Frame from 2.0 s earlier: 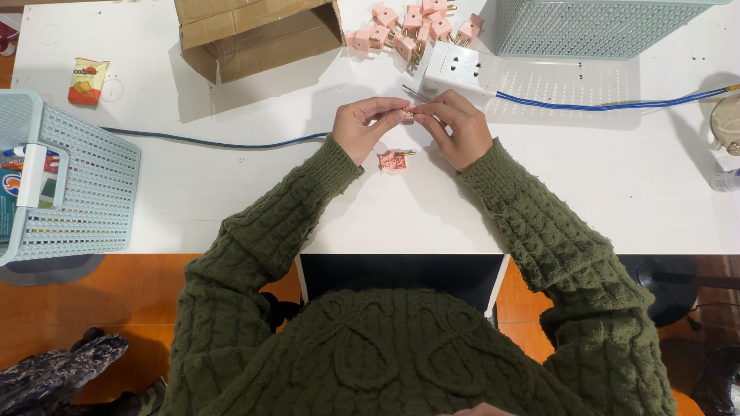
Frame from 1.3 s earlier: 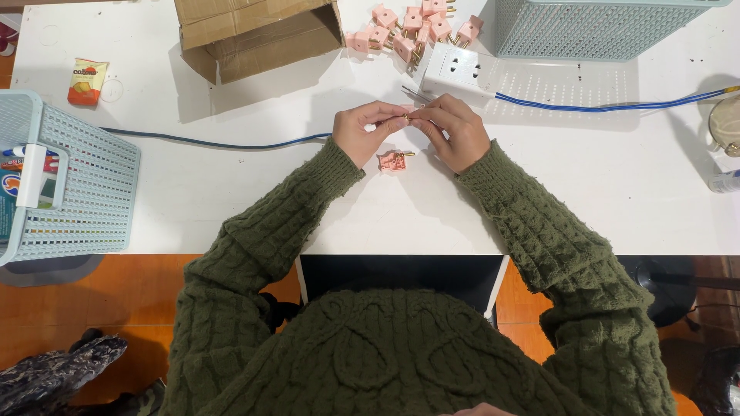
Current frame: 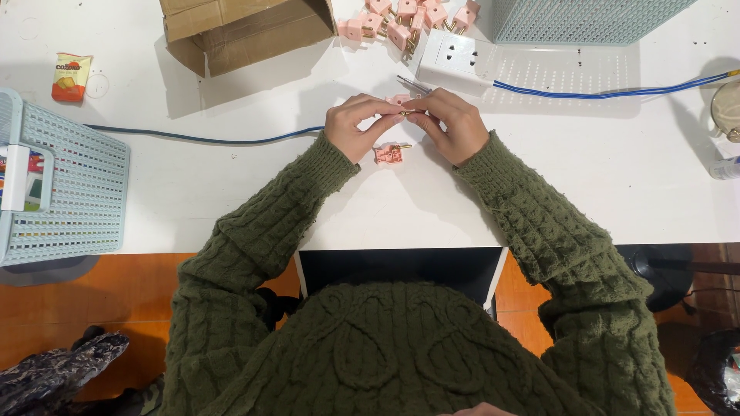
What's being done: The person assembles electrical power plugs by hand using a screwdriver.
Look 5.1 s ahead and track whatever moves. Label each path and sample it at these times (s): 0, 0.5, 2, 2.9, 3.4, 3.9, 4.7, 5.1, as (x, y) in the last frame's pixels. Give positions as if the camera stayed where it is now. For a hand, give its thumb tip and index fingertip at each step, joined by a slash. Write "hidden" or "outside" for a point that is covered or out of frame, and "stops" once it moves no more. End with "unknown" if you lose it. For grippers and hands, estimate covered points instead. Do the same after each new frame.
brass plug pin: (406, 113) (406, 117) (401, 157) (405, 150) stops
left hand: (399, 115)/(402, 110) (399, 120)/(399, 115) (396, 165)/(390, 146) (397, 150)/(392, 148) (397, 152)/(393, 149) (399, 155)/(396, 140) stops
right hand: (410, 113)/(405, 106) (408, 117)/(408, 112) (403, 161)/(399, 156) (407, 156)/(411, 153) (411, 155)/(413, 154) (407, 154)/(409, 144) stops

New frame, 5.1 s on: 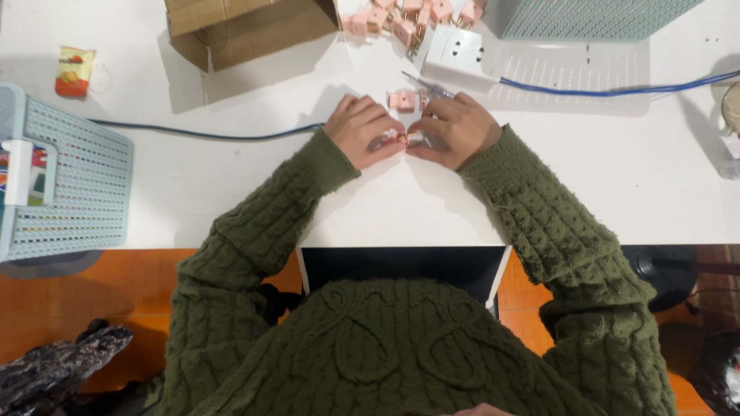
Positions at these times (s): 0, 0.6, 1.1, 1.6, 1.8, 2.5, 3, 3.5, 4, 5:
small pink pin retainer piece: (422, 99) (424, 107) (427, 109) (434, 119) (441, 122) (437, 121) (433, 120) (437, 114) (434, 110) (403, 126)
left hand: (404, 145)/(399, 132) (351, 132)/(344, 135) (399, 164)/(389, 139) (400, 160)/(389, 144) (401, 160)/(389, 145) (399, 158)/(390, 141) (399, 159)/(389, 142) (396, 161)/(391, 141) (398, 162)/(392, 140) (401, 128)/(395, 129)
right hand: (408, 151)/(415, 132) (423, 111)/(426, 95) (425, 113)/(431, 104) (437, 122)/(437, 105) (451, 120)/(445, 109) (436, 124)/(443, 123) (435, 117)/(443, 117) (438, 116)/(448, 111) (435, 108)/(446, 106) (408, 137)/(402, 117)

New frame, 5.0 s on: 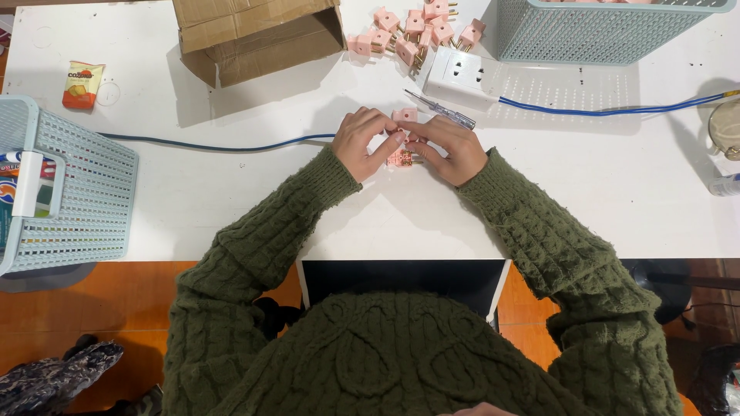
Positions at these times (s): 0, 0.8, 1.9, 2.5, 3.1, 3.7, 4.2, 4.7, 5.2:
clear-handled tester screwdriver: (443, 111) (443, 111) (443, 111) (434, 108) (451, 65) (445, 70) (443, 74) (445, 87) (437, 98)
small pink pin retainer piece: (404, 134) (398, 140) (410, 160) (404, 156) (412, 152) (407, 156) stops
left hand: (401, 136)/(395, 137) (401, 144)/(398, 145) (400, 161)/(390, 153) (404, 160)/(398, 154) (413, 159)/(405, 151) (407, 165)/(402, 151) stops
right hand: (408, 145)/(403, 126) (401, 153)/(406, 133) (410, 172)/(412, 146) (448, 122)/(463, 118) (465, 54)/(461, 48) (430, 104)/(429, 84) (426, 112)/(433, 84) (440, 109)/(434, 88) (427, 115)/(431, 92)

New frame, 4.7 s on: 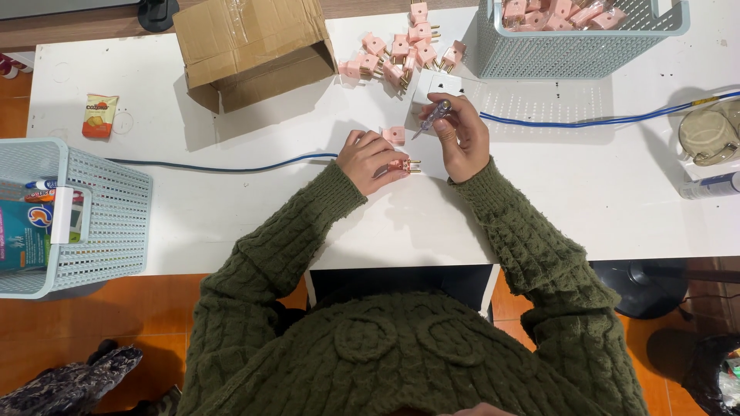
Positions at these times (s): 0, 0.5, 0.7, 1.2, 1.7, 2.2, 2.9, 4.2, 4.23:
open pink plug base with brass pins: (401, 165) (402, 165) (402, 164) (401, 164) (402, 163) (403, 163) (402, 159) (402, 151) (402, 150)
clear-handled tester screwdriver: (432, 118) (427, 123) (426, 123) (426, 124) (419, 132) (417, 134) (412, 137) (400, 137) (399, 137)
brass plug pin: (415, 171) (415, 170) (416, 169) (415, 169) (416, 168) (416, 168) (417, 162) (416, 155) (416, 154)
left hand: (408, 173)/(404, 158) (407, 172)/(405, 157) (407, 172)/(404, 157) (407, 172)/(404, 157) (407, 170)/(403, 157) (408, 171)/(402, 158) (410, 163)/(403, 150) stops
right hand: (437, 116)/(431, 95) (425, 122)/(428, 98) (425, 122)/(428, 98) (429, 122)/(427, 98) (414, 132)/(418, 107) (411, 136)/(419, 113) (424, 134)/(419, 112) (408, 137)/(406, 112) (412, 136)/(407, 111)

